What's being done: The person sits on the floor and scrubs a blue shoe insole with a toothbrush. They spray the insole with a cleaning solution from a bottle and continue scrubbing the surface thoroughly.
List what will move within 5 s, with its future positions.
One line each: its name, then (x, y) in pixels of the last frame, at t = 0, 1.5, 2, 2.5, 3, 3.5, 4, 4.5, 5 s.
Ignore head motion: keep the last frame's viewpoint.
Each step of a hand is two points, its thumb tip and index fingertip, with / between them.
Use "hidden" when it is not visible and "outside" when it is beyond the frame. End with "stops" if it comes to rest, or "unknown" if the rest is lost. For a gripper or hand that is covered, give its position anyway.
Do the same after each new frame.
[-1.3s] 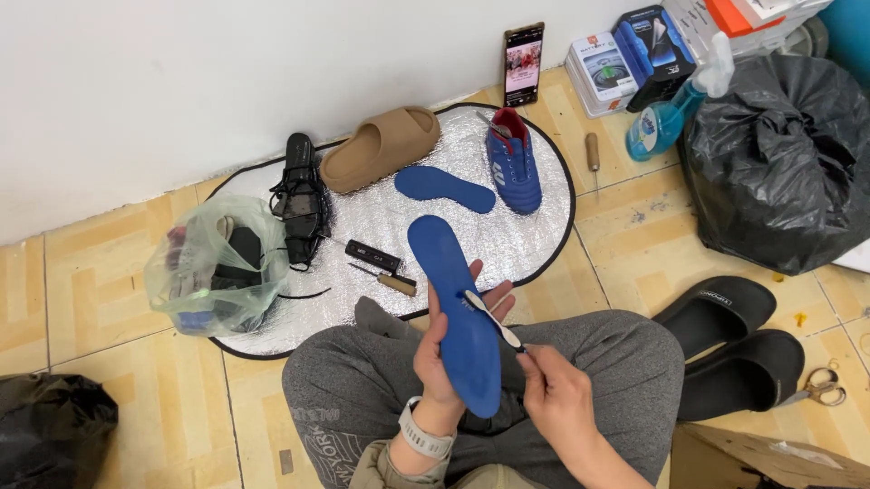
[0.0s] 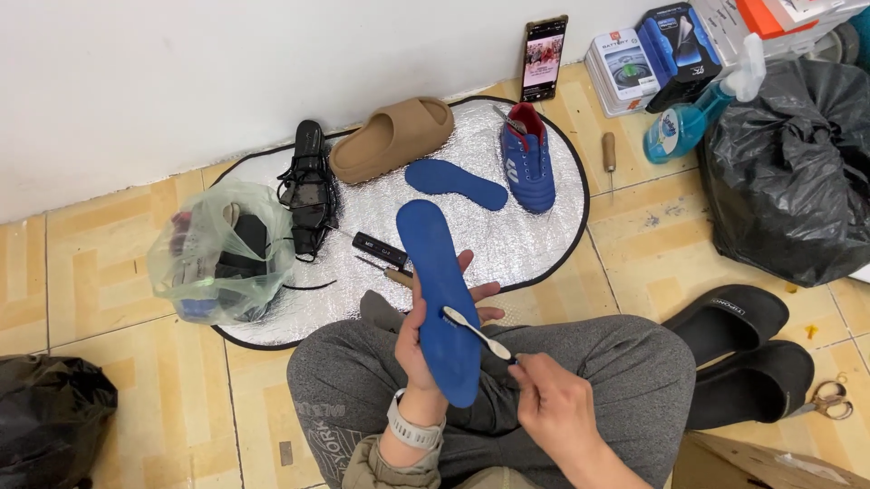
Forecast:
blue shoe insole: (440, 300) (428, 292) (413, 268) (416, 278) (439, 282) (484, 310) (489, 333) (494, 344) (481, 343)
white and dark blue toothbrush: (496, 349) (494, 412) (515, 388) (494, 357) (504, 360) (514, 329) (511, 315) (502, 311) (506, 339)
left hand: (424, 304)/(433, 247) (403, 290)/(435, 238) (398, 281)/(405, 216) (403, 287)/(405, 229) (420, 282)/(428, 234) (469, 302)/(482, 262) (455, 299)/(505, 281) (450, 293)/(516, 296) (428, 294)/(488, 285)
right hand: (524, 371)/(517, 363) (517, 430)/(519, 434) (523, 412)/(526, 385) (515, 386)/(510, 371) (522, 389)/(522, 375) (533, 356)/(533, 343) (531, 341)/(532, 327) (519, 338)/(521, 320) (520, 368)/(524, 347)

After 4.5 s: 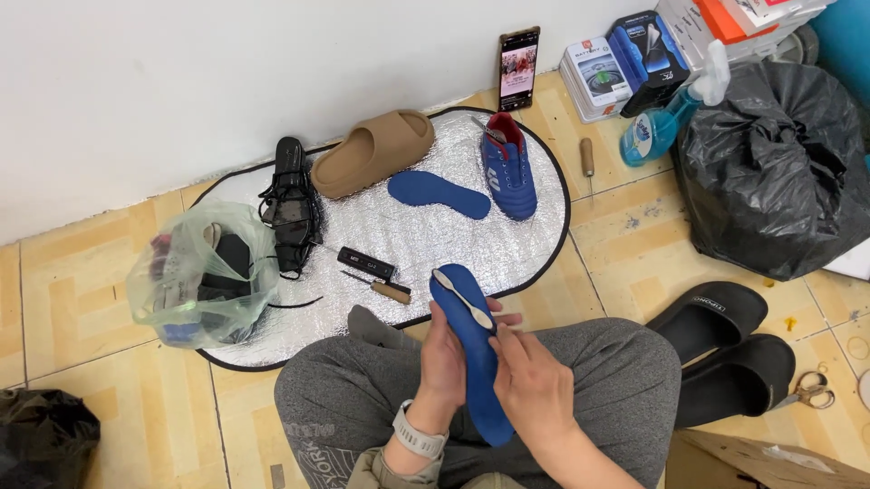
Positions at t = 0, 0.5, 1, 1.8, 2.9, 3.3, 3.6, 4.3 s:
blue shoe insole: (476, 350) (463, 351) (456, 351) (468, 362) (476, 377) (467, 377) (469, 385) (441, 397)
white and dark blue toothbrush: (481, 318) (487, 345) (491, 362) (502, 369) (494, 350) (489, 349) (504, 327) (528, 357)
left hand: (429, 302)/(495, 302) (408, 305)/(467, 292) (398, 304)/(457, 286) (422, 314)/(476, 304) (446, 318)/(498, 330) (435, 321)/(483, 323) (445, 326)/(494, 333) (433, 329)/(482, 347)
right hand: (500, 344)/(500, 325) (502, 373)/(505, 351) (505, 394)/(510, 373) (520, 402)/(520, 382) (509, 377)/(508, 364) (506, 376)/(504, 360) (527, 350)/(524, 337) (558, 349)/(545, 345)

